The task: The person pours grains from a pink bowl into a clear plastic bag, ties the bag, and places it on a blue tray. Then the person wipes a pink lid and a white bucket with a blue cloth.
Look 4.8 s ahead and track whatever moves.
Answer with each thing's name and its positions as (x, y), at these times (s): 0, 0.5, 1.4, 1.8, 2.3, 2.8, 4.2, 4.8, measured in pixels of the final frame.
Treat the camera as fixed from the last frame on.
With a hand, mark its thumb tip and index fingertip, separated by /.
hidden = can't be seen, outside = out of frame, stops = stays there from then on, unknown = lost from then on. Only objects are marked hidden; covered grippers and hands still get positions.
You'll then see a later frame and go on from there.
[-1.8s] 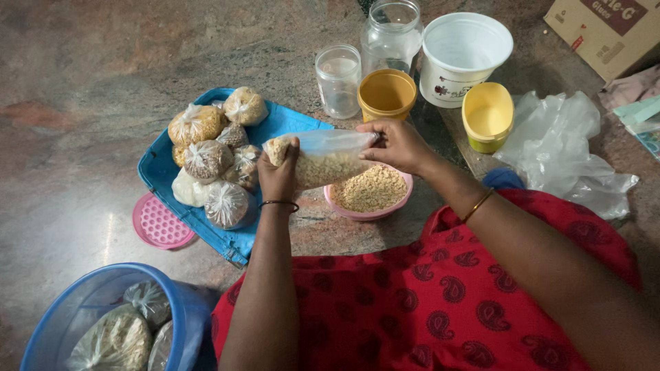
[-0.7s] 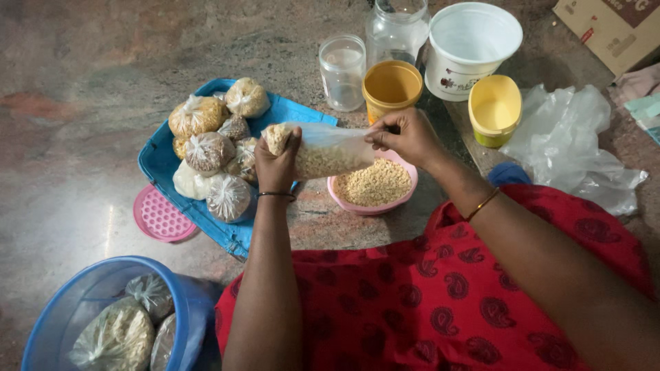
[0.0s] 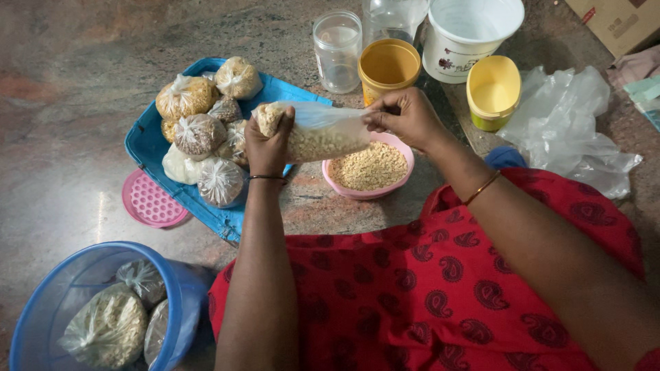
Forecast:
left hand: (291, 111)/(286, 113) (292, 111)/(287, 113) (289, 113)/(270, 105) (284, 111)/(276, 112) (282, 109)/(276, 109) (296, 112)/(288, 111) stops

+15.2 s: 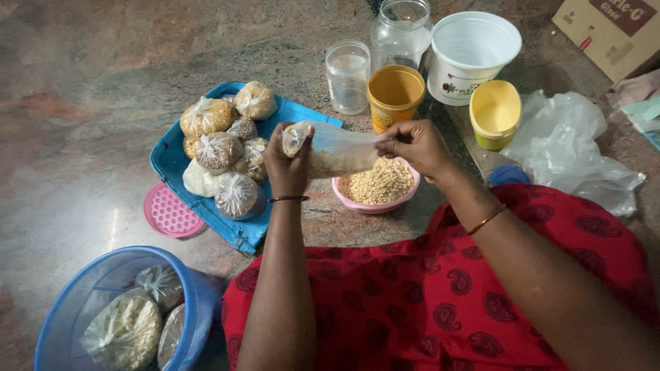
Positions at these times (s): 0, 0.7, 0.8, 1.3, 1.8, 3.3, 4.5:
left hand: (310, 131)/(300, 130) (309, 131)/(300, 131) (309, 131)/(299, 131) (309, 132)/(299, 132) (309, 133)/(300, 134) (309, 134)/(300, 134) (311, 144)/(307, 134)

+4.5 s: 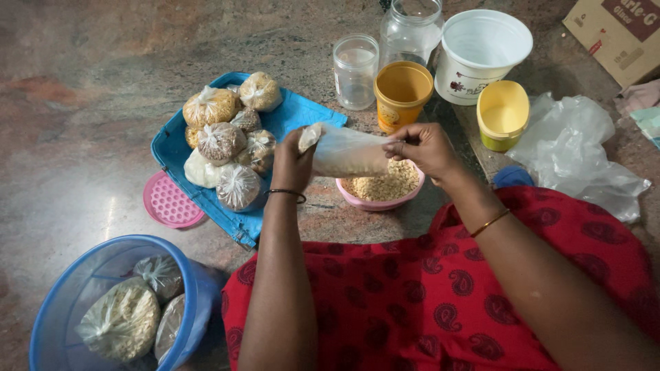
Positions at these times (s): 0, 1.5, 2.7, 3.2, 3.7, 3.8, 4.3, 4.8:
clear plastic bag of grains: (345, 151) (339, 146) stops
left hand: (319, 137)/(315, 126) (297, 133)/(300, 138) (294, 134)/(298, 134) stops

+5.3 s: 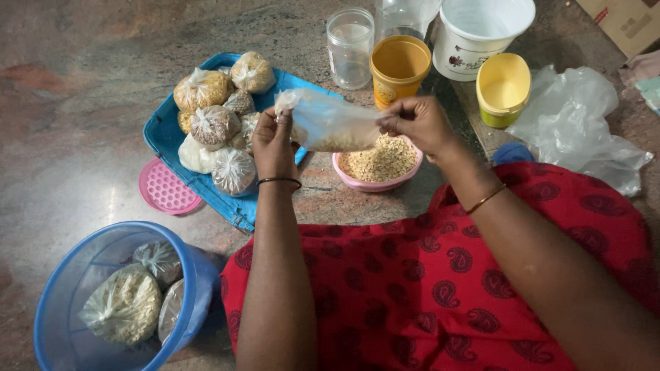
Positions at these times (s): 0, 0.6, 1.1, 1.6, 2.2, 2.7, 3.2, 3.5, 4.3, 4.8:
right hand: (383, 120)/(381, 119) (385, 118)/(384, 116) (386, 116)/(385, 114) (385, 114)/(383, 110) (390, 113)/(387, 109) (391, 111)/(388, 108) (392, 109)/(392, 109) (390, 110)/(389, 108) (393, 111)/(392, 109) (394, 114)/(392, 110)

